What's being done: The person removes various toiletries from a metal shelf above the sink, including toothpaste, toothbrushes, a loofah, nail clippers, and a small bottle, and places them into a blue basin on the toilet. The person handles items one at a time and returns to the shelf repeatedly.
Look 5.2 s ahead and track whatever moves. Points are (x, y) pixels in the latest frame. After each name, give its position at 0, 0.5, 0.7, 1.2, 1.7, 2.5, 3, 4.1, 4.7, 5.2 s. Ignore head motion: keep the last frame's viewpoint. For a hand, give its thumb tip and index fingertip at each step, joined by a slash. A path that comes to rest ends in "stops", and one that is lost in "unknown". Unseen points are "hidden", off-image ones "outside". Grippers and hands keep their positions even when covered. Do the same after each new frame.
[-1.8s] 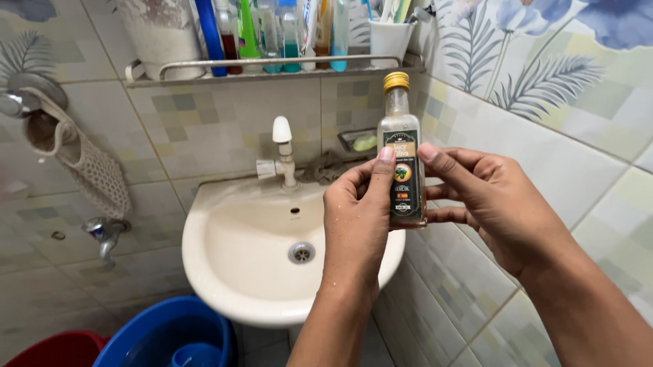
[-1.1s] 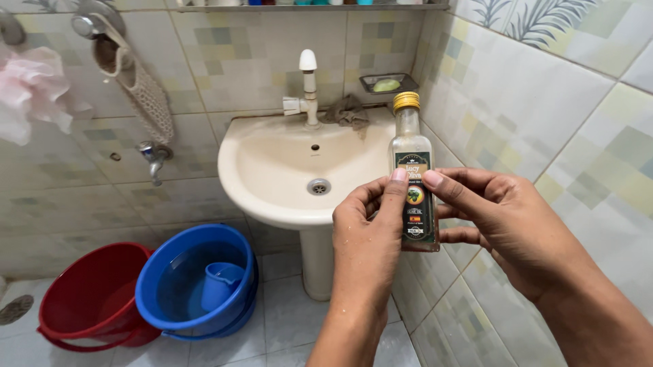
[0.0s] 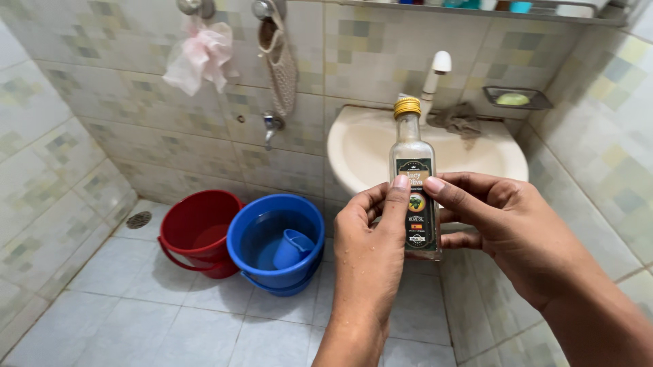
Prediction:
small glass olive oil bottle with gold cap: (414, 186) (289, 195) (216, 203) (2, 245) outside outside outside outside outside outside
left hand: (401, 176)/(412, 187) (252, 191)/(278, 200) (157, 212)/(197, 215) outside outside outside outside outside outside outside
right hand: (435, 183)/(420, 185) (306, 190)/(305, 194) (226, 199)/(234, 202) outside/(30, 237) outside outside outside outside outside outside

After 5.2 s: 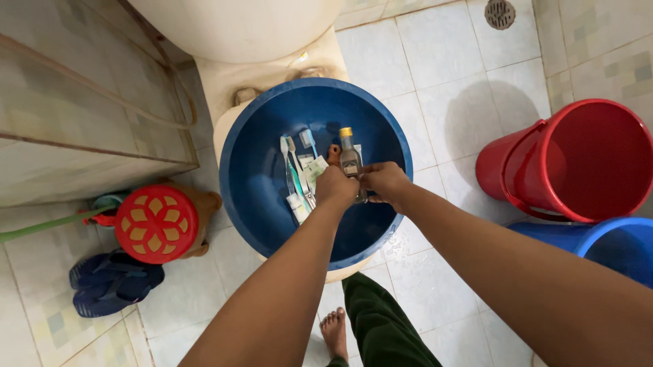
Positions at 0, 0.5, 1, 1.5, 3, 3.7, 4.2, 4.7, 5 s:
left hand: (355, 180)/(342, 177) (355, 184)/(349, 186) (362, 193)/(359, 193) (382, 244)/(391, 237) unknown
right hand: (360, 179)/(359, 173) (365, 182)/(361, 181) (368, 187)/(361, 188) (400, 228)/(386, 215) unknown

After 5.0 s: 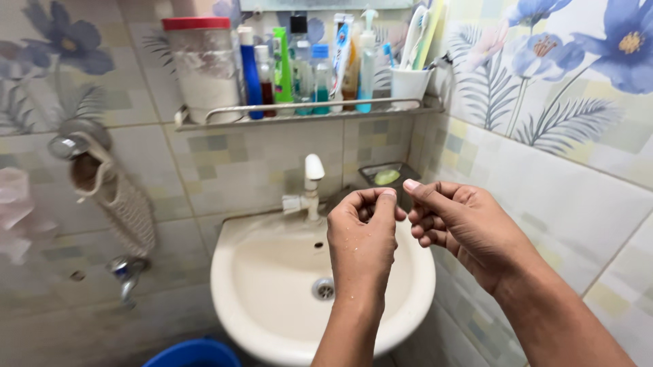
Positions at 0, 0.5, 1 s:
left hand: (390, 189)/(396, 199) (421, 107)/(401, 109) (427, 69)/(387, 62)
right hand: (414, 186)/(413, 208) (438, 111)/(431, 121) (415, 75)/(410, 75)

